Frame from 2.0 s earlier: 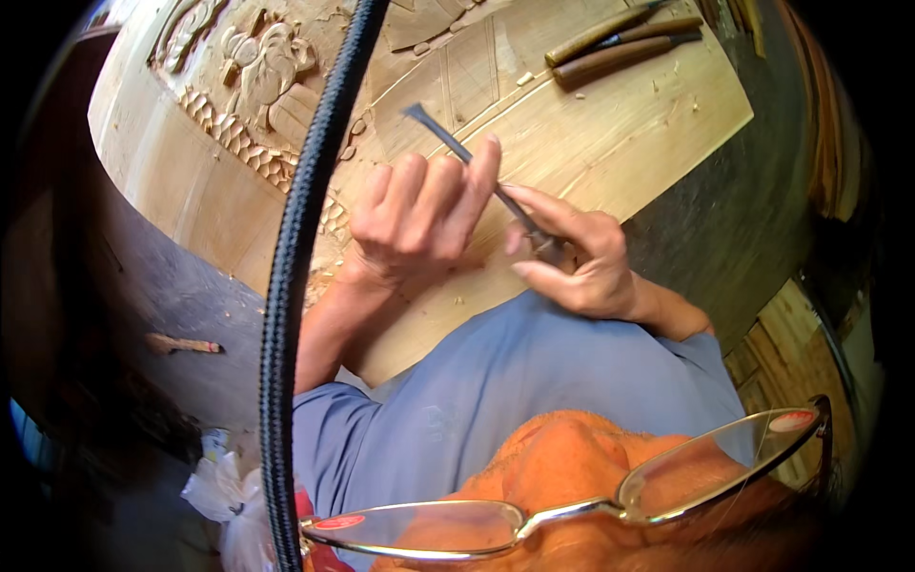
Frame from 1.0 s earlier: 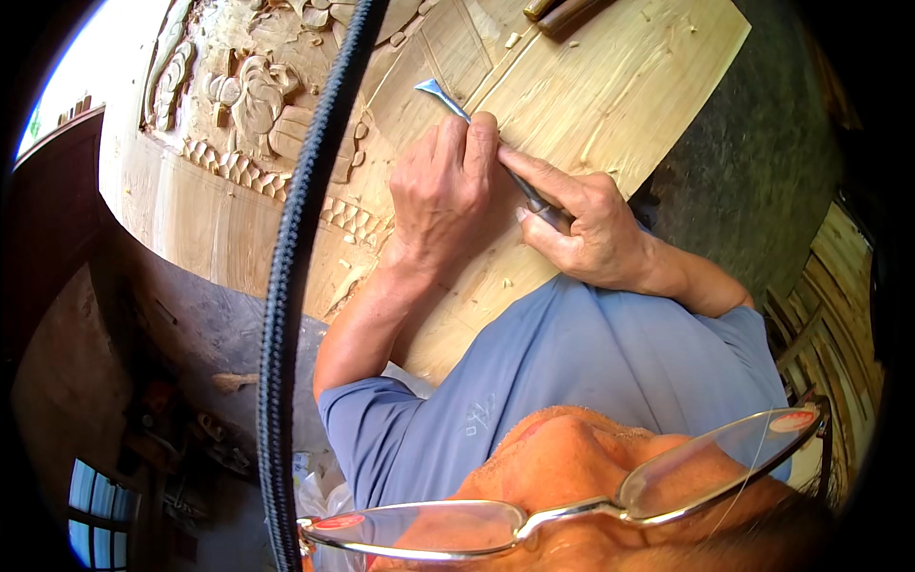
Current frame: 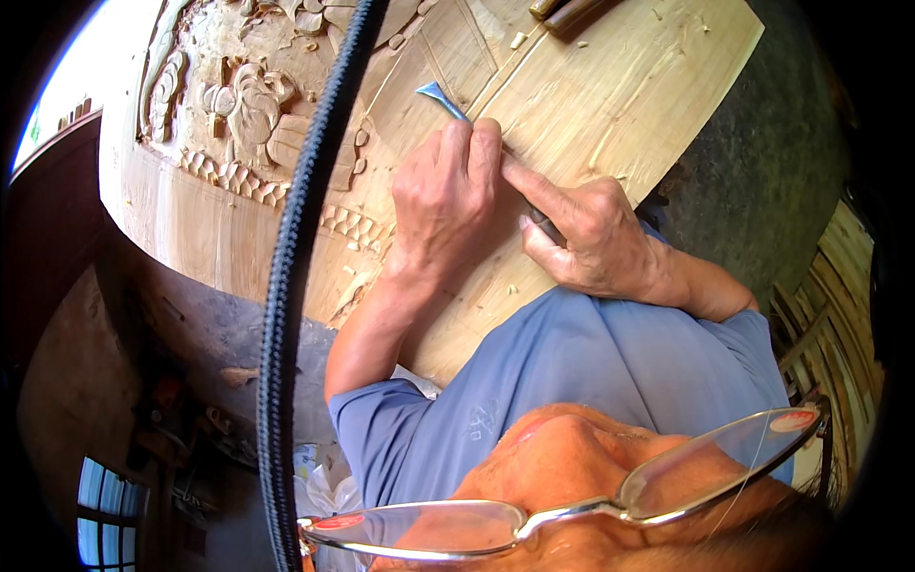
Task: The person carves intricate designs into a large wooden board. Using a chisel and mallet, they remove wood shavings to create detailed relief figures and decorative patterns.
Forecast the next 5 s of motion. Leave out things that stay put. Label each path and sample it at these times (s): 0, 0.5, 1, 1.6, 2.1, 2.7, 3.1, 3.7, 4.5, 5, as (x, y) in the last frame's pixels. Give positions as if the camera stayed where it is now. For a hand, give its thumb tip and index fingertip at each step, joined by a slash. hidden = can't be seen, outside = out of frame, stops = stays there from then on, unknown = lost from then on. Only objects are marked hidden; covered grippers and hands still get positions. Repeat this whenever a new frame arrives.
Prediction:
fishtail chisel with dark handle: (499, 166) (497, 167) (495, 169) (496, 162) (499, 155) (477, 154) (475, 153) (470, 153) stops
right hand: (532, 225)/(503, 159) (527, 223)/(498, 157) (522, 230)/(500, 159) (526, 225)/(498, 148) (550, 217)/(505, 148) (515, 217)/(480, 144) (507, 216)/(473, 144) (498, 218)/(468, 143) (492, 219)/(467, 141) (503, 219)/(470, 146)

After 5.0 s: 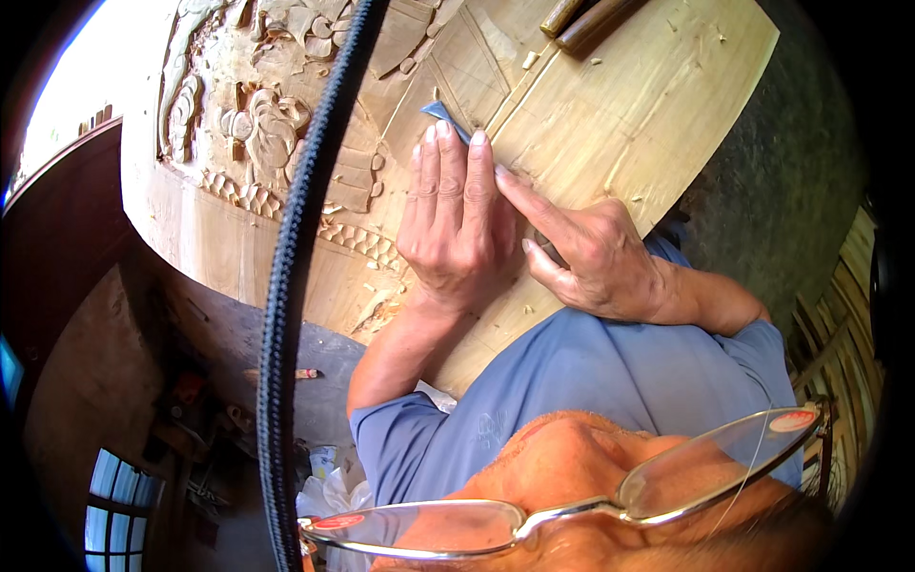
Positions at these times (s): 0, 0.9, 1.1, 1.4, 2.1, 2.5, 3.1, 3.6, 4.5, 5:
fishtail chisel with dark handle: (499, 179) (502, 173) (499, 171) (497, 172) (591, 97) (562, 69) (544, 58) (523, 38) (512, 47) (506, 56)
left hand: (495, 184)/(480, 133) (498, 179)/(482, 127) (495, 179)/(479, 126) (492, 178)/(478, 125) (541, 178)/(491, 113) (633, 194)/(624, 132) (658, 95)/outside (654, 81)/outside (634, 40)/outside (588, 14)/outside
right hand: (536, 245)/(504, 171) (536, 241)/(505, 164) (529, 241)/(500, 165) (525, 239)/(498, 163) (614, 171)/(583, 87) (619, 84)/(582, 60) (604, 59)/(600, 50) (581, 38)/(567, 23) (580, 57)/(559, 29) (577, 36)/(558, 34)

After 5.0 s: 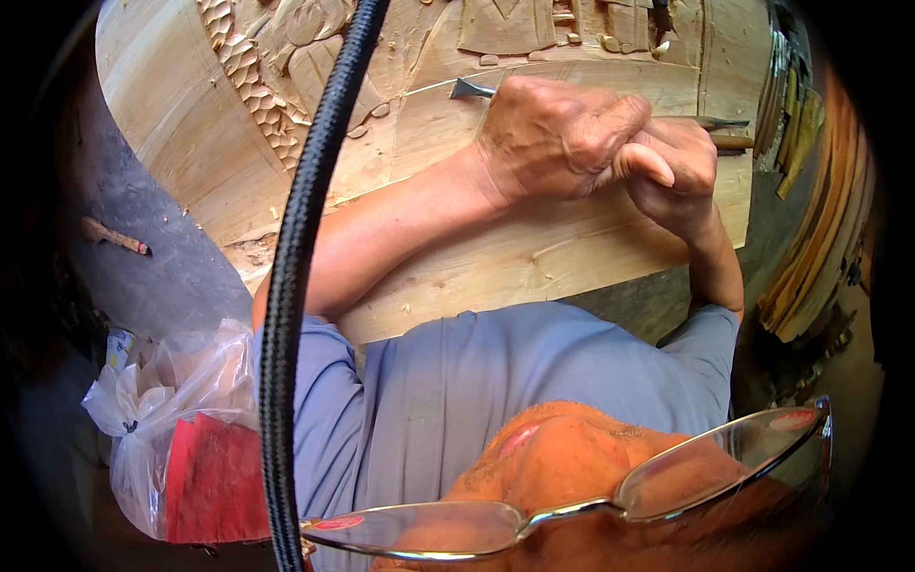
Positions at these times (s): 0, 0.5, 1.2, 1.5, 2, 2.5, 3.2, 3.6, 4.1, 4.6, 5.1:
fishtail chisel with dark handle: (558, 114) (557, 115) (559, 116) (562, 118) (547, 115) (540, 116) (535, 115) (531, 117) (533, 113) (532, 116) (566, 167)
left hand: (645, 151)/(634, 115) (654, 161)/(622, 114) (608, 201)/(653, 108) (621, 210)/(664, 117) (624, 213)/(644, 118) (626, 199)/(630, 117) (623, 176)/(610, 108) (621, 181)/(615, 110) (626, 173)/(612, 104) (627, 173)/(618, 103) (620, 226)/(662, 162)
right hand: (618, 149)/(611, 139) (614, 151)/(607, 142) (601, 146)/(599, 136) (601, 148)/(603, 140) (584, 159)/(595, 139) (582, 166)/(588, 138) (587, 146)/(588, 138) (582, 152)/(586, 141) (589, 146)/(585, 136) (589, 149)/(588, 137) (603, 195)/(622, 193)

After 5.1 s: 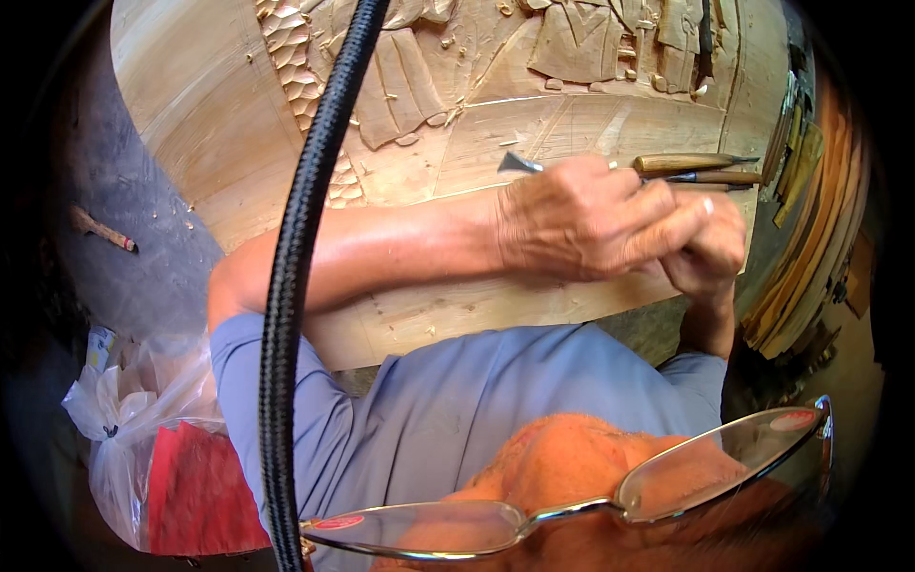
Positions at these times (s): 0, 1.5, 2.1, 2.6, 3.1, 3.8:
fishtail chisel with dark handle: (603, 194) (466, 258) (409, 257) (414, 245) (421, 249) (439, 252)
bunch of three wooden-handled chisels: (686, 173) (686, 173) (686, 173) (686, 173) (686, 173) (692, 206)
left hand: (650, 253)/(696, 197) (495, 255)/(495, 246) (442, 241)/(429, 230) (445, 230)/(434, 225) (448, 241)/(436, 233) (462, 249)/(455, 240)
right hand: (635, 223)/(653, 222) (601, 235)/(603, 227) (579, 248)/(578, 247) (643, 226)/(642, 226) (687, 202)/(709, 177) (653, 220)/(675, 188)

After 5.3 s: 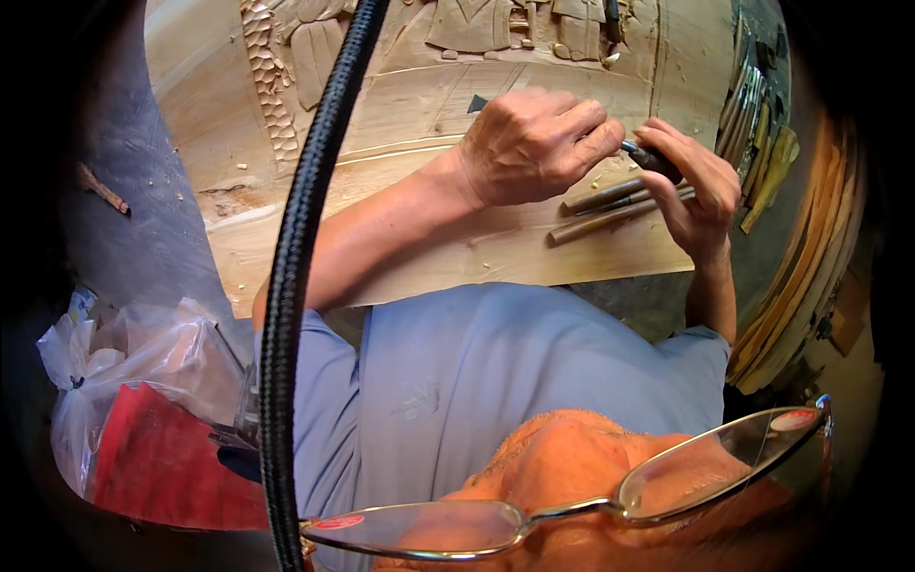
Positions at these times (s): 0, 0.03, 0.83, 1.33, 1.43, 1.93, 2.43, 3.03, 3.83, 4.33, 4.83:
fishtail chisel with dark handle: (579, 130) (580, 127) (556, 53) (548, 56) (546, 56) (536, 58) (532, 46) (530, 50) (535, 47) (528, 42) (526, 46)
left hand: (607, 150)/(613, 130) (610, 151)/(617, 126) (638, 68)/outside (625, 66)/outside (630, 66)/outside (619, 62)/outside (624, 52)/outside (615, 46)/outside (618, 49)/outside (609, 36)/outside (602, 42)/outside
right hand: (639, 166)/(639, 132) (629, 161)/(630, 127) (624, 48)/(607, 36) (606, 53)/(597, 35) (605, 55)/(594, 37) (596, 60)/(589, 41) (590, 36)/(582, 24) (587, 35)/(579, 22) (590, 45)/(579, 30) (584, 24)/(573, 17) (568, 29)/(565, 18)

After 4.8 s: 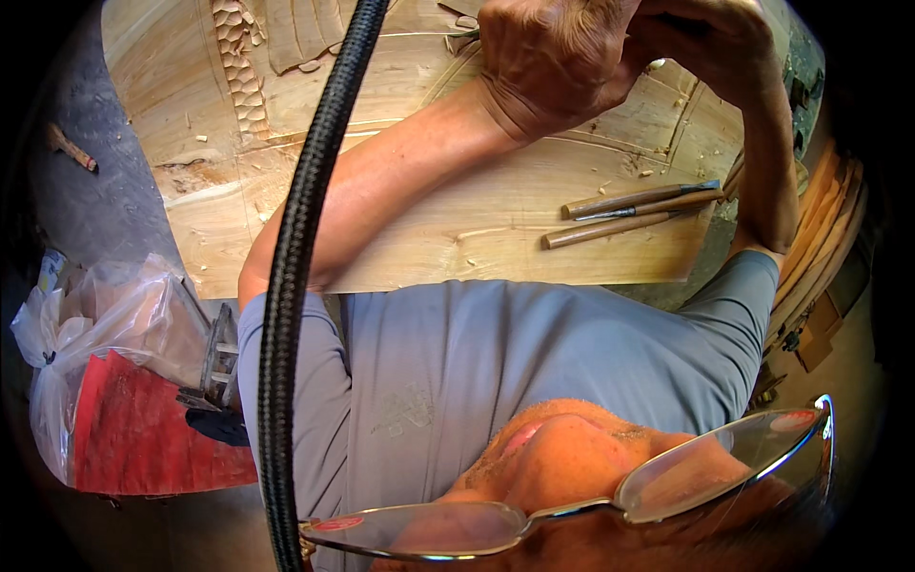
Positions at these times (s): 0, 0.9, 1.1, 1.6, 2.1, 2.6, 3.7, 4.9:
fishtail chisel with dark handle: (568, 23) (583, 46) (611, 76) hidden hidden hidden (379, 164) (299, 140)
bunch of three wooden-handled chisels: (629, 210) (629, 210) (629, 210) (629, 210) (629, 210) (629, 210) (629, 210) (641, 196)
left hand: (649, 36)/outside (679, 82)/outside (670, 106)/(688, 47) (449, 36)/(448, 30) (483, 16)/(484, 8) outside (328, 180)/(328, 168) (267, 169)/(289, 138)
right hand: (617, 15)/(619, 4) (652, 53)/(649, 31) (664, 86)/(656, 57) (538, 1)/outside (540, 22)/(543, 4) (551, 31)/outside (606, 246)/(591, 204) (621, 187)/(630, 189)

